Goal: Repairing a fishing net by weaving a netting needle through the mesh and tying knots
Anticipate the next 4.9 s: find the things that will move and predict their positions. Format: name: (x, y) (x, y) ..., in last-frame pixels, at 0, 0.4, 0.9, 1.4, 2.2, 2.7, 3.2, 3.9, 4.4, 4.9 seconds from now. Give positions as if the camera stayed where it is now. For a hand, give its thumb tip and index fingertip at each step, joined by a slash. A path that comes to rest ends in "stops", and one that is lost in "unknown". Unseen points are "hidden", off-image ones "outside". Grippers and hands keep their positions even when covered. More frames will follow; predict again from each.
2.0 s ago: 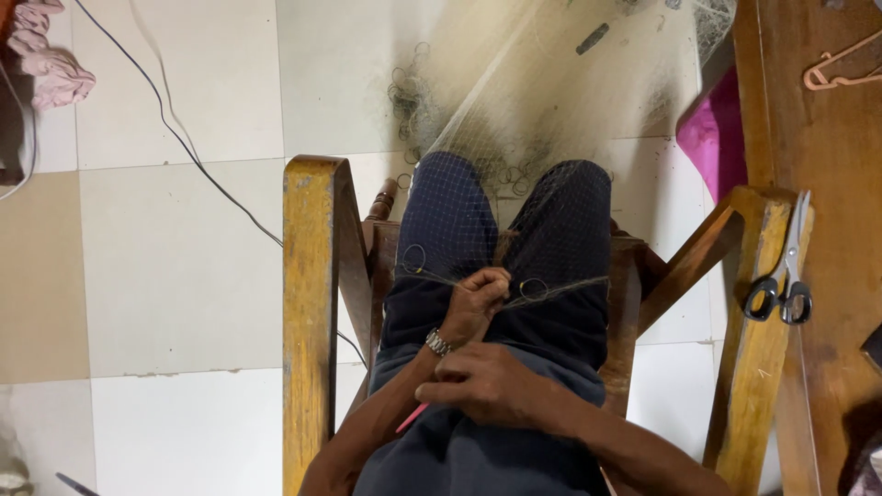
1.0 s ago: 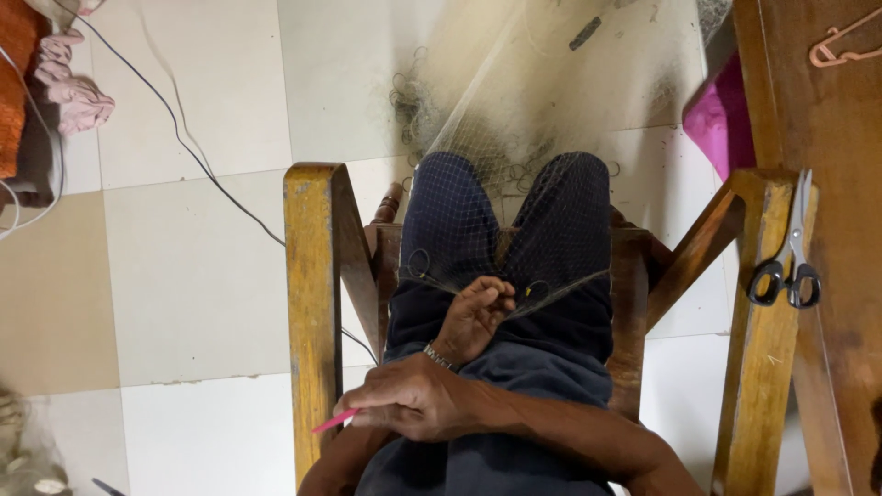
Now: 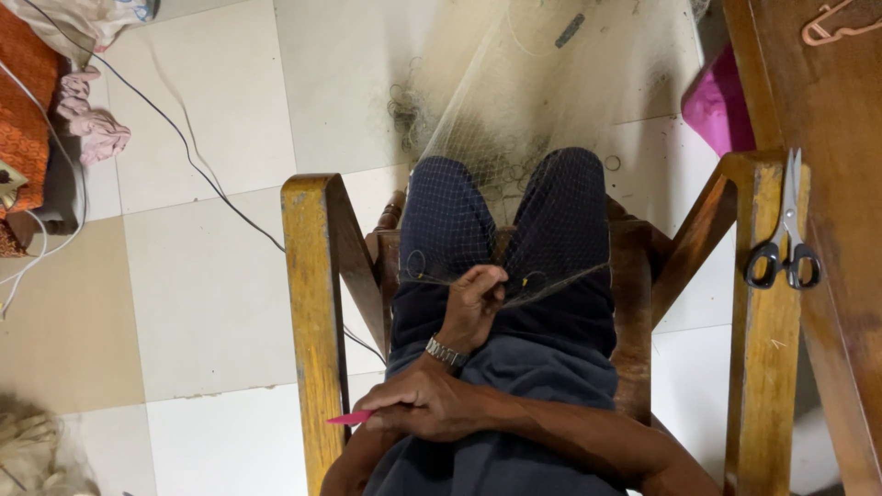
pink netting needle: (357, 417) (357, 428) (356, 422) (349, 379) (354, 394) (541, 263) (530, 264) (476, 279) (352, 372) (471, 104)
translucent fishing net: (511, 154) (512, 154) (513, 154) (515, 153) (512, 152) (505, 155) (506, 155) (505, 154) (506, 155) (485, 157)
right hand: (370, 423)/(352, 426) (369, 432)/(347, 433) (369, 425)/(349, 422) (365, 384)/(361, 383) (384, 385)/(364, 386) (565, 268)/(549, 262) (551, 262)/(544, 264) (489, 278)/(483, 271) (375, 349)/(357, 354) (471, 97)/(464, 103)

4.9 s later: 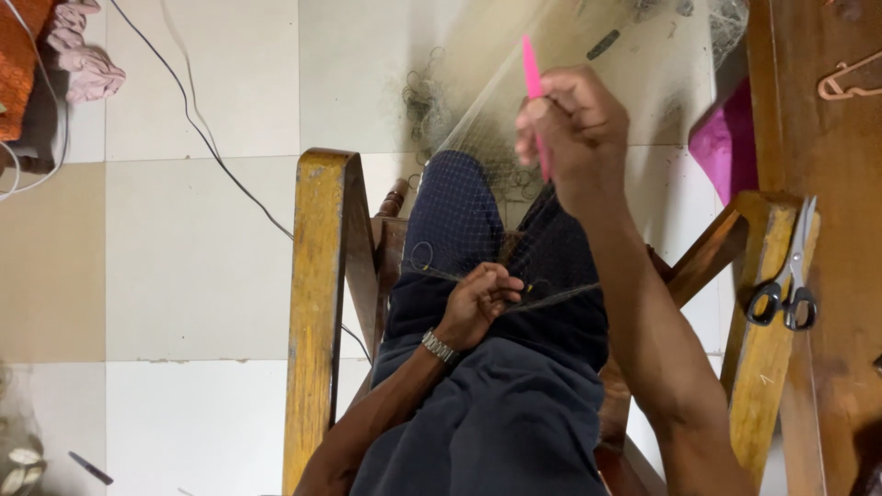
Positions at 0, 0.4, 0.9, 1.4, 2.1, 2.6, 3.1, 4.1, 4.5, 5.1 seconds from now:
pink netting needle: (536, 105) (505, 249) (528, 272) (502, 280) (476, 289) (479, 288) (386, 313) (314, 275) (308, 268) (303, 271)
left hand: (494, 274)/(504, 276) (501, 293)/(500, 268) (499, 289)/(497, 267) (503, 292)/(500, 269) (502, 291)/(497, 269) (506, 290)/(501, 269) (502, 291)/(498, 272) (502, 278)/(501, 269) stops
right hand: (538, 99)/(530, 103) (522, 239)/(526, 242) (541, 267)/(548, 274) (512, 278)/(503, 266) (476, 291)/(474, 278) (484, 286)/(479, 275) (404, 309)/(401, 308) (336, 274)/(321, 270) (332, 267)/(316, 263) (324, 270)/(308, 264)

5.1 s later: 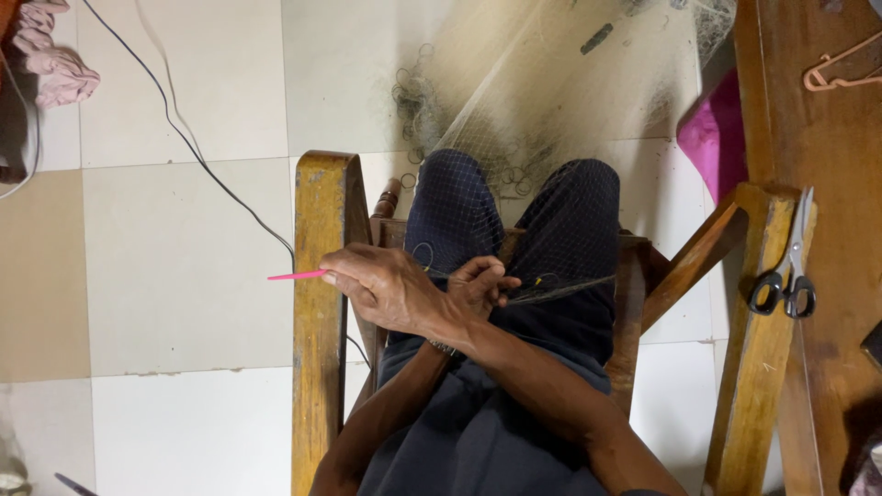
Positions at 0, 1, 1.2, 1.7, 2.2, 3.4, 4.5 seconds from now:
pink netting needle: (309, 274) (324, 357) (308, 337) (301, 307) (298, 301) (520, 207) (332, 263)
right hand: (331, 272)/(313, 266) (361, 327)/(330, 338) (348, 315)/(319, 322) (337, 296)/(309, 291) (334, 291)/(302, 283) (532, 225)/(525, 213) (371, 270)/(345, 257)

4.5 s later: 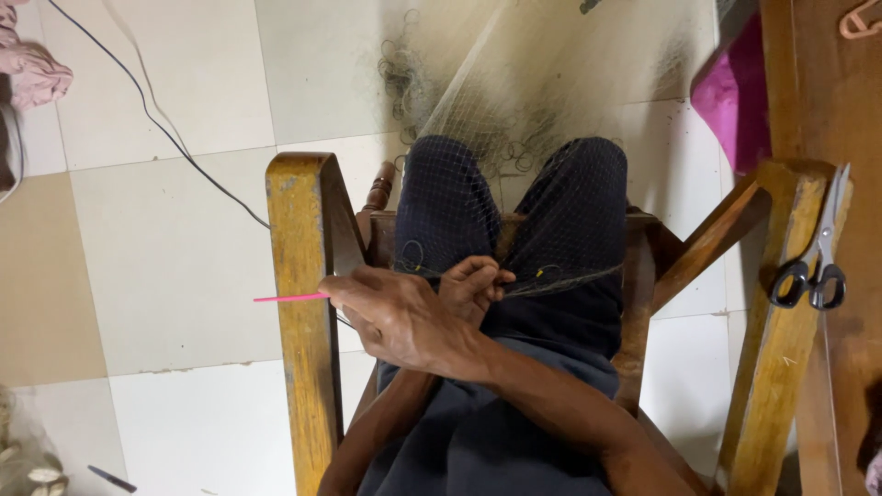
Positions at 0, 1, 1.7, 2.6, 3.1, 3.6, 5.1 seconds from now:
pink netting needle: (302, 296) (294, 308) (301, 318) (515, 283) (511, 284) (494, 251) (525, 261)
right hand: (346, 298)/(315, 288) (336, 306)/(302, 299) (342, 312)/(314, 305) (531, 303)/(524, 292) (523, 298)/(519, 289) (512, 274)/(508, 250) (545, 250)/(540, 254)

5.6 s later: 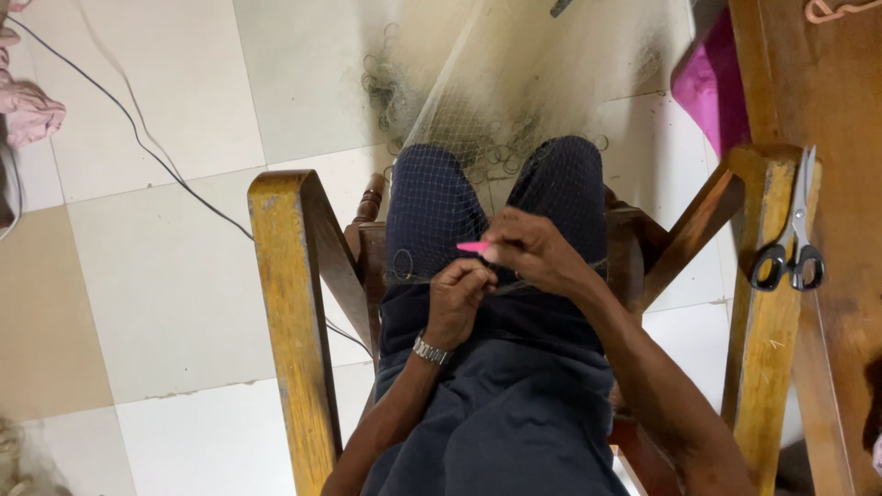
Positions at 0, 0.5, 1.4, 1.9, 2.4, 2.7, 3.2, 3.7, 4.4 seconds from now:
pink netting needle: (477, 247) (317, 444) (382, 204) (396, 123) (461, 80) (512, 110) (466, 152) (274, 321) (378, 346)
translucent fishing net: (502, 141) (502, 143) (492, 147) (496, 107) (466, 147) (491, 146) (497, 129) (500, 146) (490, 145)
left hand: (486, 272)/(486, 269) (474, 276)/(477, 276) (473, 279)/(473, 278) (475, 277)/(475, 276) (478, 273)/(478, 280) (483, 274)/(480, 275) (479, 272)/(478, 270) (452, 271)/(477, 279) (464, 274)/(465, 280)
right hand: (483, 254)/(475, 247) (355, 412)/(349, 405) (396, 233)/(394, 246) (410, 151)/(394, 147) (461, 107)/(447, 111) (510, 128)/(495, 129) (470, 168)/(458, 162) (324, 309)/(286, 310) (409, 331)/(403, 341)

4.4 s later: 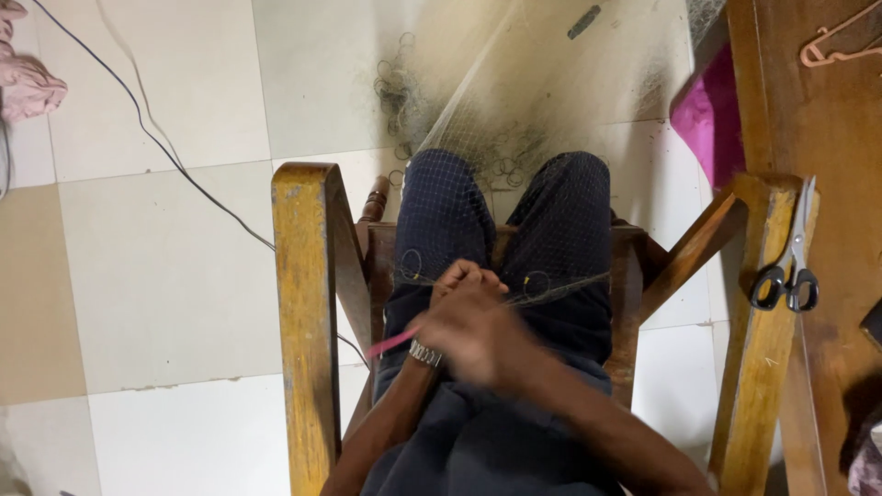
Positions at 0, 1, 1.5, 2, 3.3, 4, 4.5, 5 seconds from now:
pink netting needle: (398, 339) (313, 385) (522, 263) (518, 268) (498, 193) (498, 239) (457, 257) (374, 321)
translucent fishing net: (513, 153) (513, 158) (510, 154) (515, 149) (506, 138) (506, 134) (510, 130) (514, 135)
left hand: (479, 276)/(479, 282) (486, 287)/(482, 295) (479, 265)/(478, 270) (482, 265)/(482, 270) (482, 263)/(482, 266) (481, 269)/(481, 270) (488, 268)/(479, 267) (482, 272)/(486, 263)
right hand: (431, 326)/(423, 336) (344, 375)/(337, 371) (553, 261)/(541, 260) (535, 260)/(533, 262) (515, 171)/(525, 181) (509, 228)/(513, 229) (463, 255)/(468, 252) (398, 298)/(392, 301)

